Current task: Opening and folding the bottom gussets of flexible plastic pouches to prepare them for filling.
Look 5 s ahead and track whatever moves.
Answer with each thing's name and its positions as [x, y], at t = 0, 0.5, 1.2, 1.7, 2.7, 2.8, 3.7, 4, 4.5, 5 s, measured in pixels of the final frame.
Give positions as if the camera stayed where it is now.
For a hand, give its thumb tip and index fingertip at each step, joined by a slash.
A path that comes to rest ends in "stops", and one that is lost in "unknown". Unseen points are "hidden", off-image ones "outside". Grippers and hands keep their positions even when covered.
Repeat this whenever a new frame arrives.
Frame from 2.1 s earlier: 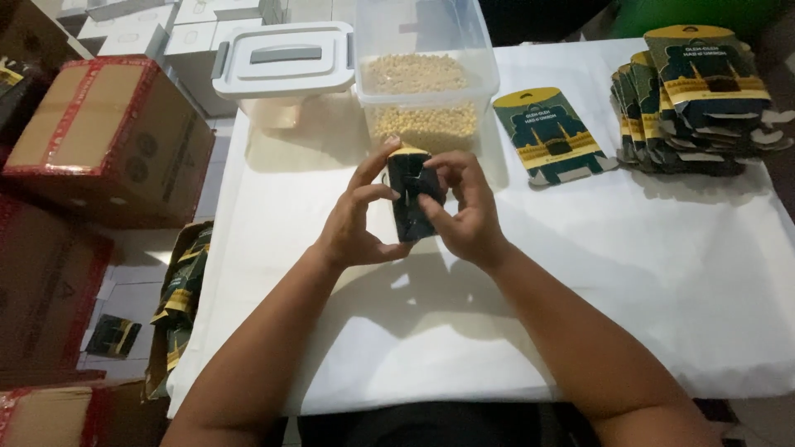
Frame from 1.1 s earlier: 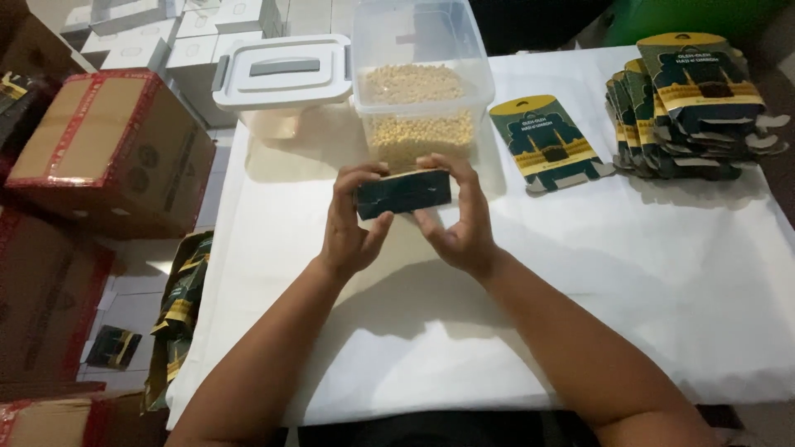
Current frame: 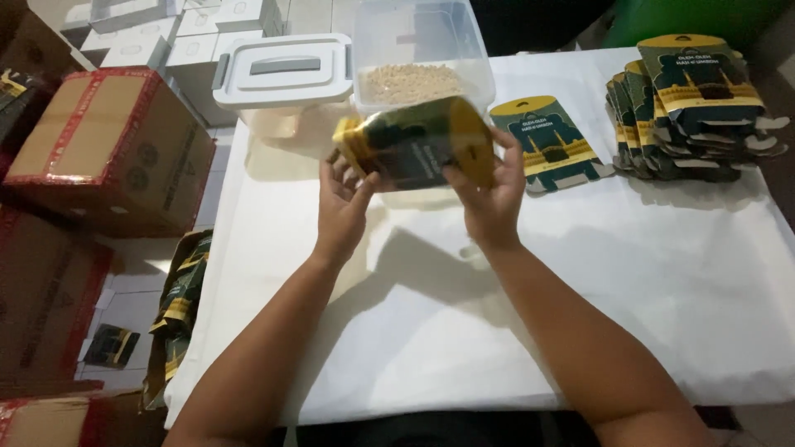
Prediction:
green and yellow pouch: [416, 147] [397, 189] [396, 199] [399, 193] [395, 195] [393, 193] [403, 194] [395, 208] [116, 242] hidden
left hand: [377, 175]/[350, 149] [430, 235]/[365, 139] [421, 227]/[377, 155] [372, 195]/[377, 156] [366, 189]/[367, 197] [378, 189]/[366, 199] [396, 228]/[379, 177] [368, 238]/[361, 207] [85, 275]/[74, 253] [279, 198]/[278, 195]
right hand: [441, 174]/[479, 133] [419, 210]/[405, 158] [423, 207]/[411, 197] [418, 205]/[416, 185] [397, 212]/[417, 176] [383, 228]/[381, 173] [436, 196]/[441, 150] [425, 208]/[410, 194] [382, 257]/[375, 201] [381, 252]/[376, 205]

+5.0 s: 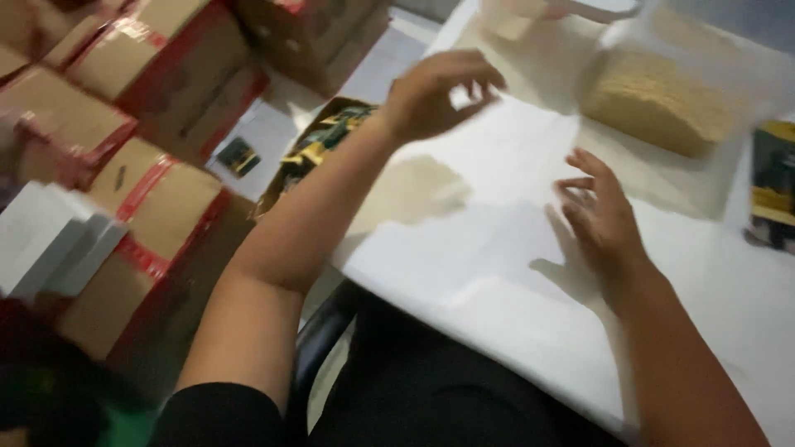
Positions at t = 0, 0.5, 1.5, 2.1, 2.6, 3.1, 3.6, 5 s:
green and yellow pouch: [775, 184] [775, 184] [596, 176] [630, 161] [627, 145] [625, 143] [620, 149] [634, 144]
left hand: [497, 95]/[502, 90] [610, 208]/[618, 198] [598, 151]/[608, 146] [625, 156]/[622, 140] [629, 220]/[655, 85] [634, 200]/[623, 99] [615, 182]/[621, 151] [622, 206]/[646, 173]
right hand: [566, 204]/[576, 155] [788, 165]/[779, 194] [703, 159]/[693, 163] [738, 177]/[701, 155] [682, 183]/[704, 120] [655, 175]/[689, 140] [643, 182]/[648, 156] [637, 194]/[669, 174]

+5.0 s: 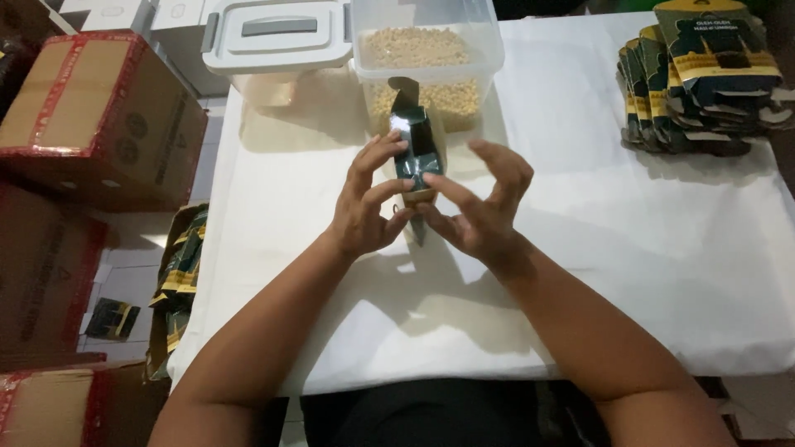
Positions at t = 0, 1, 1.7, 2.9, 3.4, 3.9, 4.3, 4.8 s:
green and yellow pouch: [417, 149] [434, 148] [425, 150] [410, 159] [409, 151] [427, 169] stops
left hand: [418, 214]/[413, 184] [401, 181]/[396, 149] [423, 203]/[411, 179] [395, 176]/[374, 155] [396, 176]/[378, 136] [425, 193]/[418, 157] [419, 189]/[420, 156] [413, 181]/[413, 157]
right hand: [419, 202]/[428, 177] [461, 157]/[462, 130] [426, 191]/[455, 179] [464, 168]/[448, 155] [459, 155]/[460, 143] [416, 184]/[429, 179] [425, 174]/[435, 181] [461, 172]/[441, 125]

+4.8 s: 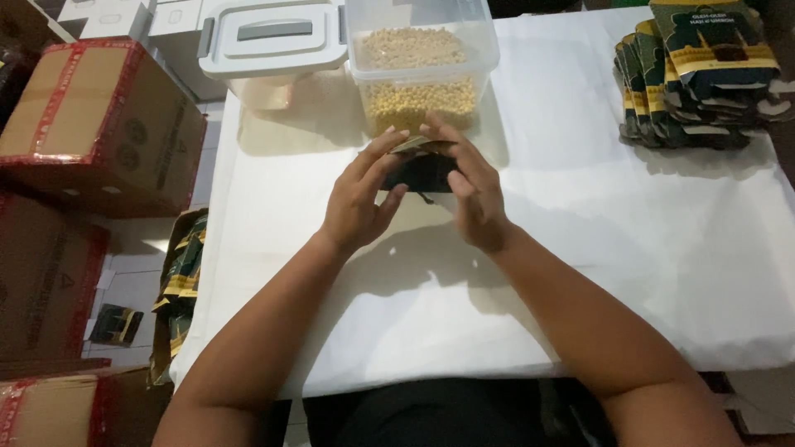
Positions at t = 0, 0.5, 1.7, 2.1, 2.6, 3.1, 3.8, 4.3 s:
green and yellow pouch: [419, 168] [408, 167] [406, 150] [399, 154] [419, 183] [414, 182] [401, 164] [408, 176]
left hand: [409, 180]/[408, 157] [418, 180]/[415, 169] [392, 172]/[379, 143] [386, 167]/[346, 137] [434, 229]/[412, 180] [432, 224]/[399, 185] [394, 193]/[349, 119] [417, 205]/[391, 159]
right hand: [456, 171]/[435, 124] [431, 171]/[418, 149] [432, 165]/[435, 132] [410, 194]/[441, 144] [438, 235]/[428, 157] [419, 192]/[426, 152] [417, 188]/[440, 130] [410, 200]/[421, 155]

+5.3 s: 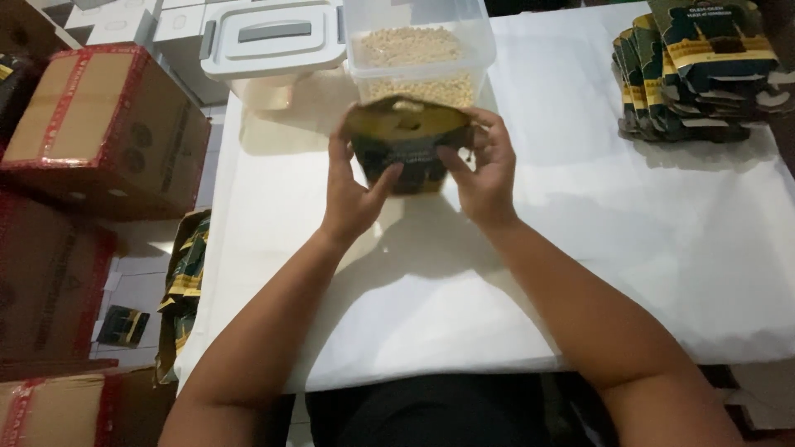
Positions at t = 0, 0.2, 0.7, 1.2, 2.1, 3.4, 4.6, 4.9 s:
green and yellow pouch: [407, 144] [391, 152] [401, 163] [404, 169] [394, 164] [406, 168] [184, 259] hidden
left hand: [405, 166]/[352, 105] [420, 190]/[341, 100] [417, 195]/[365, 121] [406, 213]/[372, 125] [356, 165]/[358, 155] [384, 172]/[403, 155] [143, 252]/[143, 251] [227, 181]/[222, 189]
right hand: [436, 147]/[461, 114] [436, 155]/[425, 147] [457, 166]/[440, 145] [428, 184]/[427, 179] [423, 172]/[429, 135] [431, 172]/[433, 133] [394, 217]/[389, 200] [401, 219]/[394, 194]

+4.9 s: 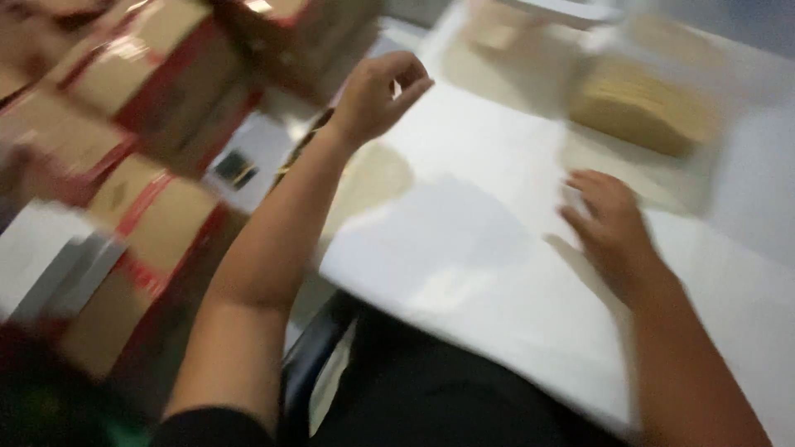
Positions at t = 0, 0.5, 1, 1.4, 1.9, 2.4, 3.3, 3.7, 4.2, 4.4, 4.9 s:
green and yellow pouch: hidden hidden hidden hidden hidden hidden outside outside outside outside [625, 144]
left hand: [428, 88]/[418, 93] [617, 242]/[621, 228] [623, 225]/[620, 217] [628, 224]/[627, 216] [622, 223]/[624, 216] [629, 223]/[626, 216] [622, 222]/[624, 215] [616, 225]/[624, 220] [612, 221]/[620, 215] [629, 202]/[630, 206] [566, 115]/[586, 131]
right hand: [559, 209]/[563, 182] outside outside outside outside outside [714, 191]/[774, 169] [725, 194]/outside outside outside [659, 174]/[668, 181]

